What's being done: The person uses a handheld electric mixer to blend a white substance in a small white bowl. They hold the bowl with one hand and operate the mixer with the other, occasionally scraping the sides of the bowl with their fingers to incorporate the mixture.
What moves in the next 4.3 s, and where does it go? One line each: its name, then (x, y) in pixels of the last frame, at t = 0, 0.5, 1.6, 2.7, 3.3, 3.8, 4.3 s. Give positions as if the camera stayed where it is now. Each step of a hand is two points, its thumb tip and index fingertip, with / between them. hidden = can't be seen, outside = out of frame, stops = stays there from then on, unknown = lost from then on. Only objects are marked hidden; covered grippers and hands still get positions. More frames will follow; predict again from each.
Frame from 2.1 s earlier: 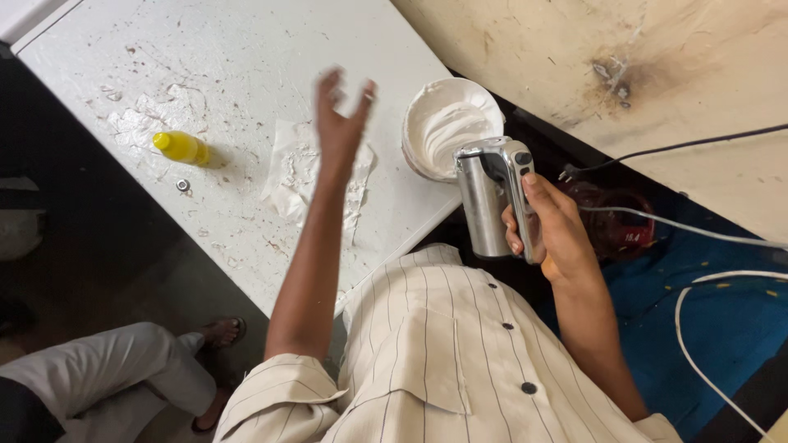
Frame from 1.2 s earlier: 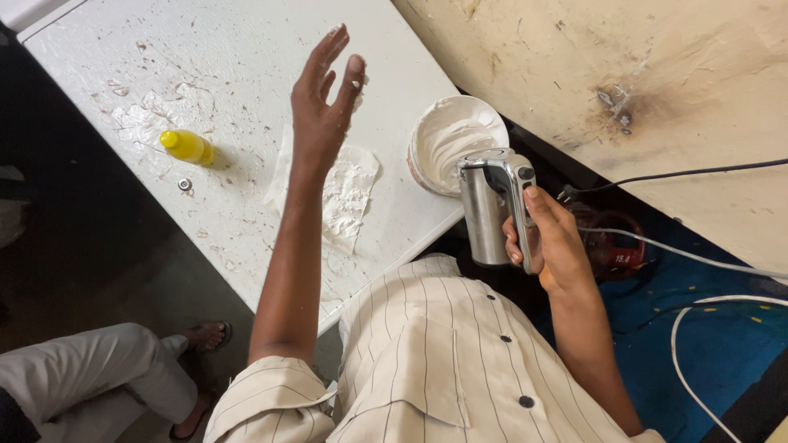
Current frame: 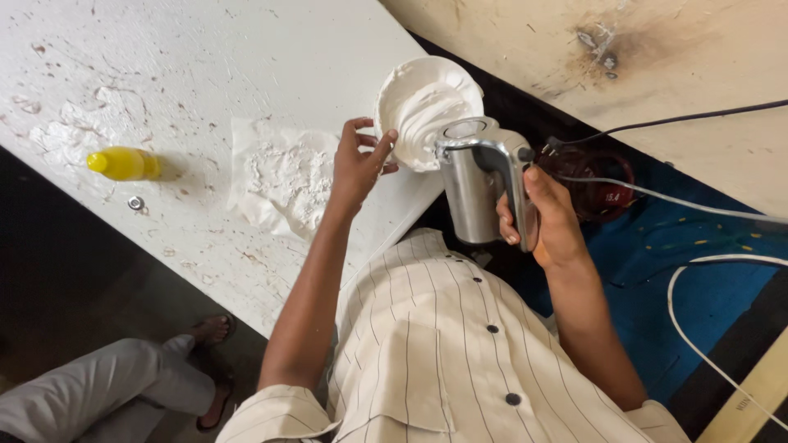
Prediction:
stainless steel electric hand mixer: (484, 182) (486, 145) (462, 125) (485, 99) (503, 140) (488, 152) (450, 142)
small white bowl of cream: (428, 113) (416, 114) (406, 113) (406, 112) (416, 106) (407, 98) (400, 82)
left hand: (394, 134)/(373, 125) (393, 133)/(368, 103) (398, 125)/(361, 72) (386, 109)/(357, 67) (381, 98)/(363, 85) (373, 94)/(361, 88) (372, 91)/(359, 79)
right hand: (537, 172)/(510, 184) (526, 120)/(517, 134) (498, 75)/(490, 102) (525, 55)/(511, 83) (541, 107)/(533, 127) (528, 119)/(515, 142) (483, 99)/(474, 124)

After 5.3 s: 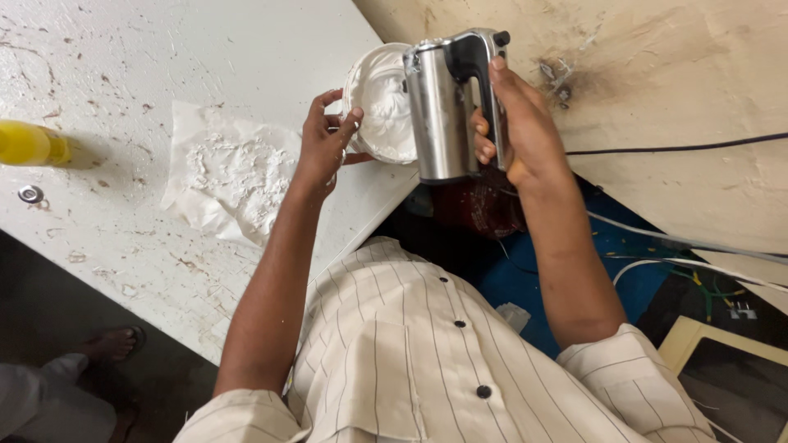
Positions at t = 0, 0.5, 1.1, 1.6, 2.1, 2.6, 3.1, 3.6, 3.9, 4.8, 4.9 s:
stainless steel electric hand mixer: (453, 107) (477, 134) (470, 137) (486, 149) (483, 150) (496, 148) (510, 158) (535, 176) (542, 174) (562, 167) (570, 167)
small white bowl of cream: (390, 103) (398, 99) (393, 98) (396, 105) (393, 105) (397, 107) (399, 105) (407, 107) stops
left hand: (361, 109)/(345, 92) (359, 110)/(343, 96) (355, 105)/(340, 93) (357, 108)/(343, 94) (355, 108)/(342, 96) (357, 109)/(343, 96) (359, 107)/(345, 96) (400, 132)/(366, 79) (473, 205)/(474, 111) (447, 165)/(439, 73) (446, 158)/(436, 67)
right hand: (500, 59)/(475, 84) (510, 105)/(494, 126) (519, 107)/(499, 128) (544, 130)/(521, 150) (547, 126)/(517, 148) (560, 128)/(533, 140) (577, 146)/(545, 146) (610, 177)/(574, 173) (622, 177)/(590, 179) (657, 178)/(613, 184) (666, 177)/(620, 182)

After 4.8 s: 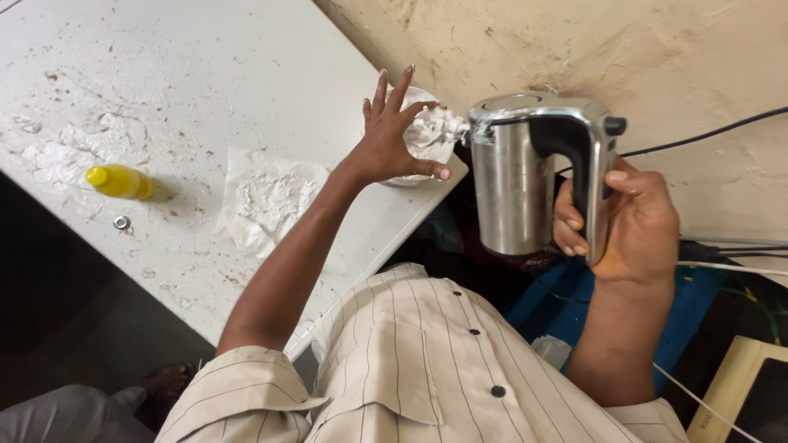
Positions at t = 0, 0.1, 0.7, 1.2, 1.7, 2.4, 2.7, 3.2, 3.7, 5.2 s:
stainless steel electric hand mixer: (536, 171) (543, 170) (554, 168) (578, 171) (587, 179) (571, 181) (576, 178) (570, 173) (577, 172) (575, 203)
left hand: (445, 186)/(436, 110) (444, 180)/(433, 105) (436, 162)/(406, 91) (439, 197)/(418, 145) (395, 227)/(384, 166) (404, 150)/(400, 118) (457, 108)/(462, 89) (379, 80)/(394, 64) (413, 145)/(390, 105) (397, 192)/(401, 172)
right hand: (622, 173)/(583, 182) (630, 171)/(588, 179) (653, 173)/(615, 193) (672, 181)/(635, 204) (668, 192)/(628, 185) (665, 196)/(614, 181) (681, 218)/(618, 197) (679, 215)/(615, 192) (673, 212)/(620, 184) (654, 234)/(616, 224)

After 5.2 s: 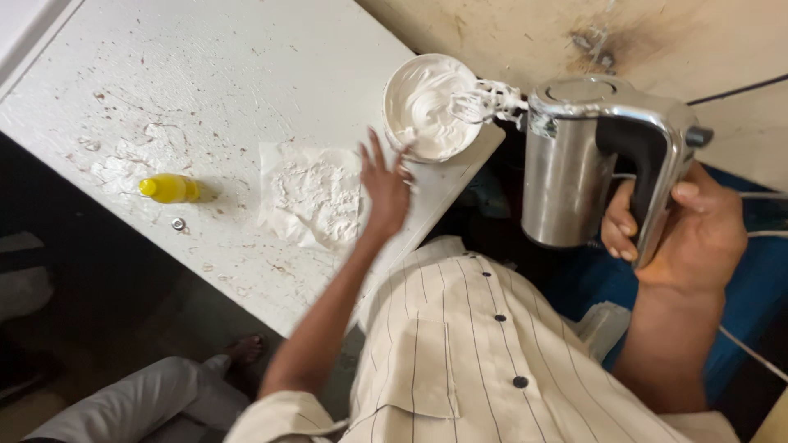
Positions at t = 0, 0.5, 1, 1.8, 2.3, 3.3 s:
stainless steel electric hand mixer: (595, 160) (590, 166) (577, 144) (612, 153) (525, 165) (550, 154)
left hand: (408, 164)/(412, 142) (449, 217)/(434, 163) (428, 179)/(404, 160) (351, 140)/(335, 124) (353, 53)/(382, 47) (363, 87)/(307, 46)
right hand: (693, 188)/(645, 181) (688, 194)/(638, 184) (693, 175)/(641, 170) (749, 204)/(672, 195) (609, 181)/(562, 158) (645, 198)/(603, 192)

